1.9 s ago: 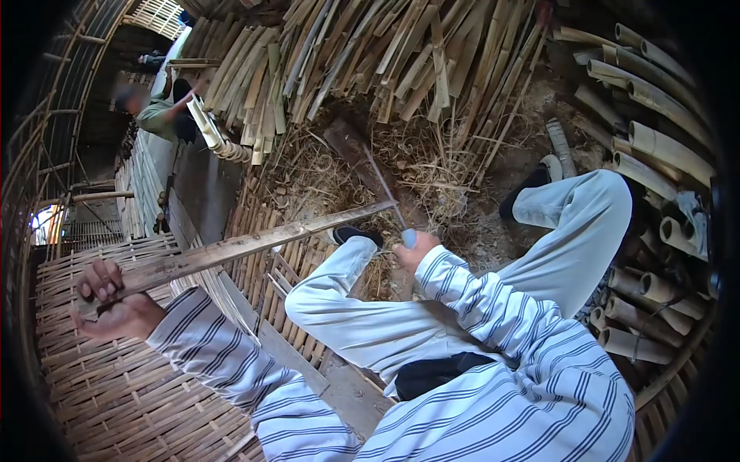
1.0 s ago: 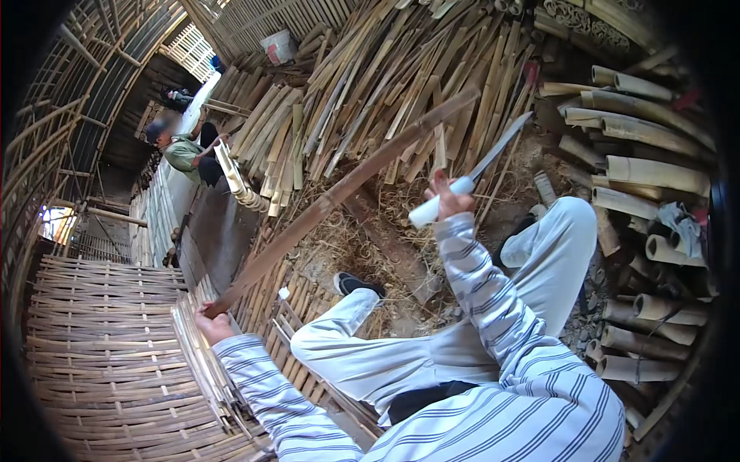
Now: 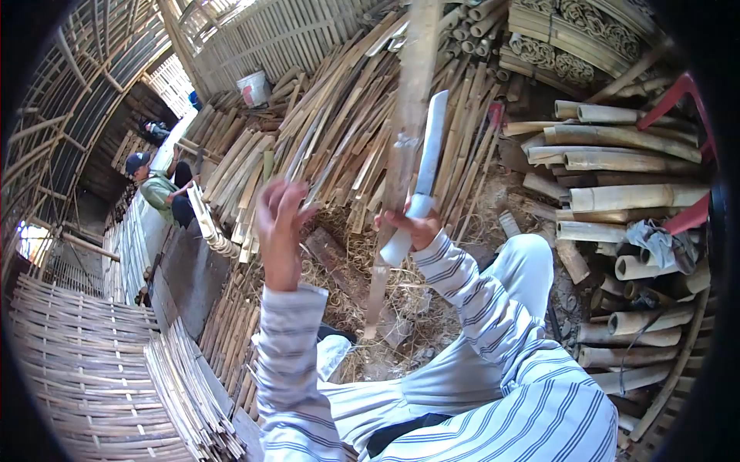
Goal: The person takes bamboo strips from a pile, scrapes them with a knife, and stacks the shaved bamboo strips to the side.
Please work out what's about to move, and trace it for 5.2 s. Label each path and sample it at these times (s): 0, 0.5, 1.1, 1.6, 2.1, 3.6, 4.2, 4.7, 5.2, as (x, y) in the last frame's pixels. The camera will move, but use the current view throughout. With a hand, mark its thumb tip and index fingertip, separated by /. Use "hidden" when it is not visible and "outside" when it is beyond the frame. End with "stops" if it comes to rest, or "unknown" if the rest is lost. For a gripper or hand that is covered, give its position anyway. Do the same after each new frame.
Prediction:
long flat bamboo strip: (401, 156) (301, 206) (242, 228) (169, 252) (164, 260) (203, 273) (204, 270) (226, 265) (230, 254)
long knife with pale handle: (424, 185) (364, 208) (378, 195) (280, 264) (257, 279) (276, 284) (287, 280) (309, 278) (342, 289)
left hand: (293, 193)/(284, 181) (267, 117)/(263, 111) (178, 158)/(175, 150) (89, 195)/(90, 187) (97, 205)/(96, 198) (122, 201)/(124, 194) (113, 197)/(136, 193) (118, 220)/(143, 217) (132, 179)/(159, 175)
right hand: (391, 217)/(408, 206) (338, 269)/(353, 255) (368, 247)/(382, 243) (363, 351)/(368, 329) (339, 365)/(352, 343) (297, 315)/(315, 306) (298, 294)/(317, 298) (329, 299)/(344, 299) (341, 288)/(351, 306)

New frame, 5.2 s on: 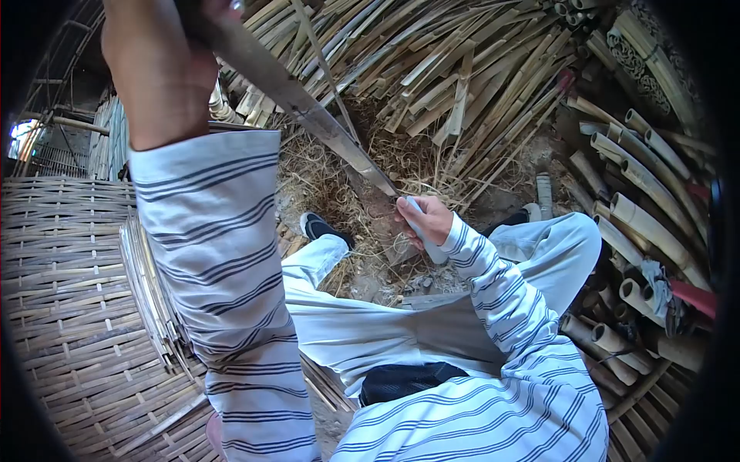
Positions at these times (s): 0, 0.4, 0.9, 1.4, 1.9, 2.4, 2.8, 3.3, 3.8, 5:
long flat bamboo strip: (301, 106) (309, 99) (295, 115) (287, 115) (303, 96) (316, 104) (301, 90) (317, 102) (306, 105) (333, 98)
long knife with pale handle: (399, 199) (396, 188) (388, 179) (379, 169) (392, 173) (401, 171) (393, 163) (412, 174) (393, 140) (388, 128)
right hand: (401, 198)/(402, 222) (400, 189)/(405, 218) (394, 191)/(410, 217) (387, 194)/(409, 208) (400, 181)/(412, 213) (406, 185)/(420, 207) (402, 217)/(409, 212) (424, 224)/(437, 207) (422, 208)/(432, 190) (422, 179)/(426, 196)

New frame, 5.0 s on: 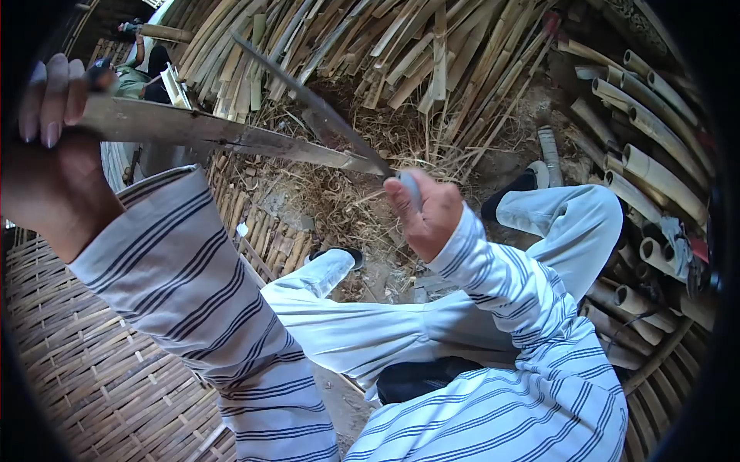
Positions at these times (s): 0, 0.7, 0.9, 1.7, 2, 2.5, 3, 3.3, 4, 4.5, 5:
long flat bamboo strip: (231, 135) (235, 148) (237, 152) (246, 154) (259, 150) (265, 157) (265, 156) (271, 148) (285, 136) (286, 132) (278, 131)
long knife with pale handle: (341, 127) (337, 110) (330, 105) (363, 163) (345, 162) (357, 160) (363, 163) (371, 158) (373, 163) (342, 151) (375, 167)
right hand: (393, 186)/(406, 198) (395, 174)/(404, 188) (384, 182)/(396, 181) (386, 197)/(404, 199) (384, 206)/(400, 203) (383, 197)/(400, 201) (390, 202)/(398, 195) (391, 193)/(399, 206) (391, 205)/(404, 203) (377, 200)/(393, 204) (395, 202)/(405, 203)

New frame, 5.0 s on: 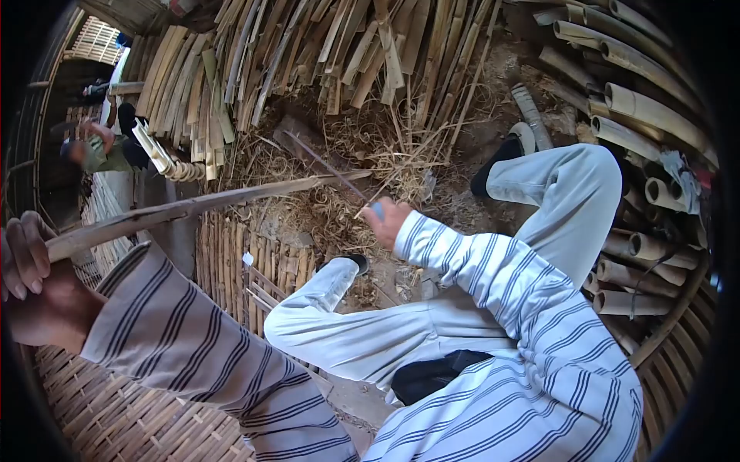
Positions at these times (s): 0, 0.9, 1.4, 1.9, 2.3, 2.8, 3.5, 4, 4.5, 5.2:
long flat bamboo strip: (199, 204) (185, 260) (168, 261) (177, 253) (177, 259) (187, 257) (177, 269) (175, 269) (178, 264) (157, 262)
long knife with pale handle: (341, 179) (341, 157) (363, 145) (251, 213) (263, 216) (275, 211) (325, 193) (336, 196) (332, 207) (356, 194)
right hand: (368, 210)/(381, 207) (364, 188)/(377, 189) (382, 175)/(395, 188) (298, 237)/(315, 234) (308, 240)/(327, 235) (310, 241)/(326, 230) (348, 222)/(363, 213) (351, 225)/(362, 215) (353, 229)/(366, 225) (367, 224)/(382, 225)

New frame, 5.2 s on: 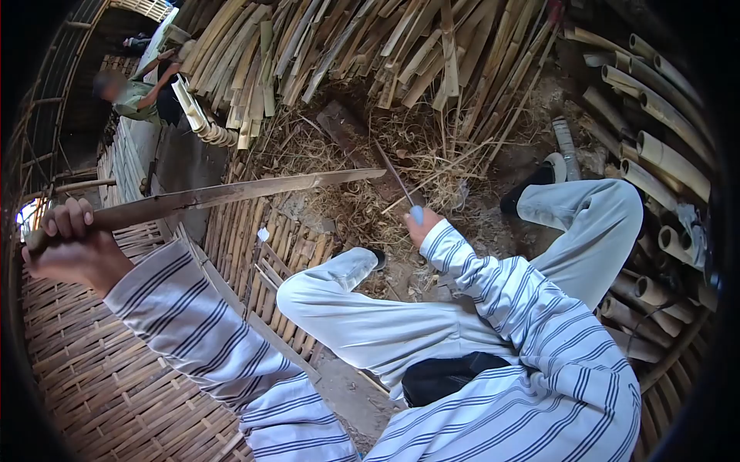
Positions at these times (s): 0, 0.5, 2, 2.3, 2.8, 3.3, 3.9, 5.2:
long flat bamboo strip: (202, 198) (219, 213) (250, 229) (248, 236) (239, 236) (192, 212) (177, 226) (194, 224)
long knife with pale handle: (401, 185) (333, 179) (303, 205) (335, 185) (341, 187) (334, 186) (346, 206) (335, 202)
left hand: (29, 240)/(52, 227) (26, 294)/(58, 295) (48, 371)/(99, 373) unknown
right hand: (407, 216)/(420, 220) (373, 215)/(385, 222) (349, 241)/(372, 236) (368, 213)/(386, 213) (373, 216)/(394, 219) (374, 239)/(393, 220) (385, 248)/(399, 239) (370, 242)/(388, 240)

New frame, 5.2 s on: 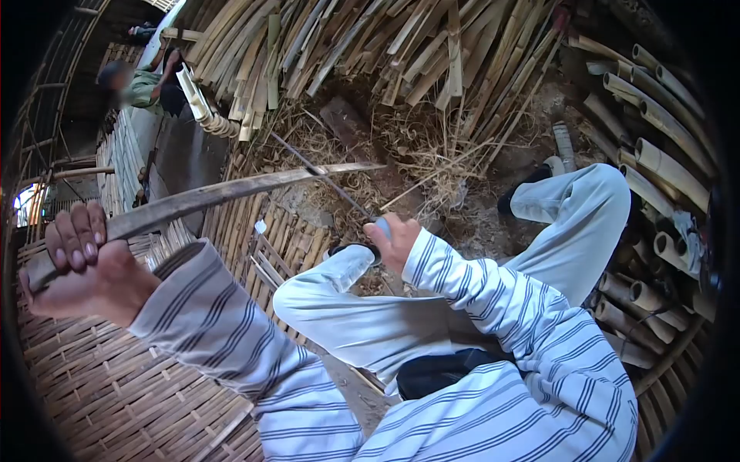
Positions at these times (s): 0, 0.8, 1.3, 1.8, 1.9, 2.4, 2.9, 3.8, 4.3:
long flat bamboo strip: (202, 198) (216, 183) (230, 179) (227, 183) (226, 183) (219, 190) (224, 190) (236, 175) (236, 179)
long knife with pale handle: (339, 191) (344, 186) (330, 186) (294, 187) (309, 184) (356, 179) (330, 177) (345, 168) (336, 166)
left hand: (29, 262)/(56, 272) (14, 243)/(49, 257) (17, 256)/(60, 241) (27, 252)/(63, 230) (18, 256)/(61, 229) (22, 282)/(60, 244) (23, 275)/(68, 248) (22, 236)/(47, 256) (21, 249)/(46, 272)
right hand: (372, 230)/(389, 230) (383, 228)/(396, 225) (363, 223)/(374, 222) (337, 231)/(353, 223) (347, 224)/(363, 220) (370, 210)/(378, 206) (356, 211)/(370, 212) (362, 203)/(376, 202) (360, 196)/(374, 202)

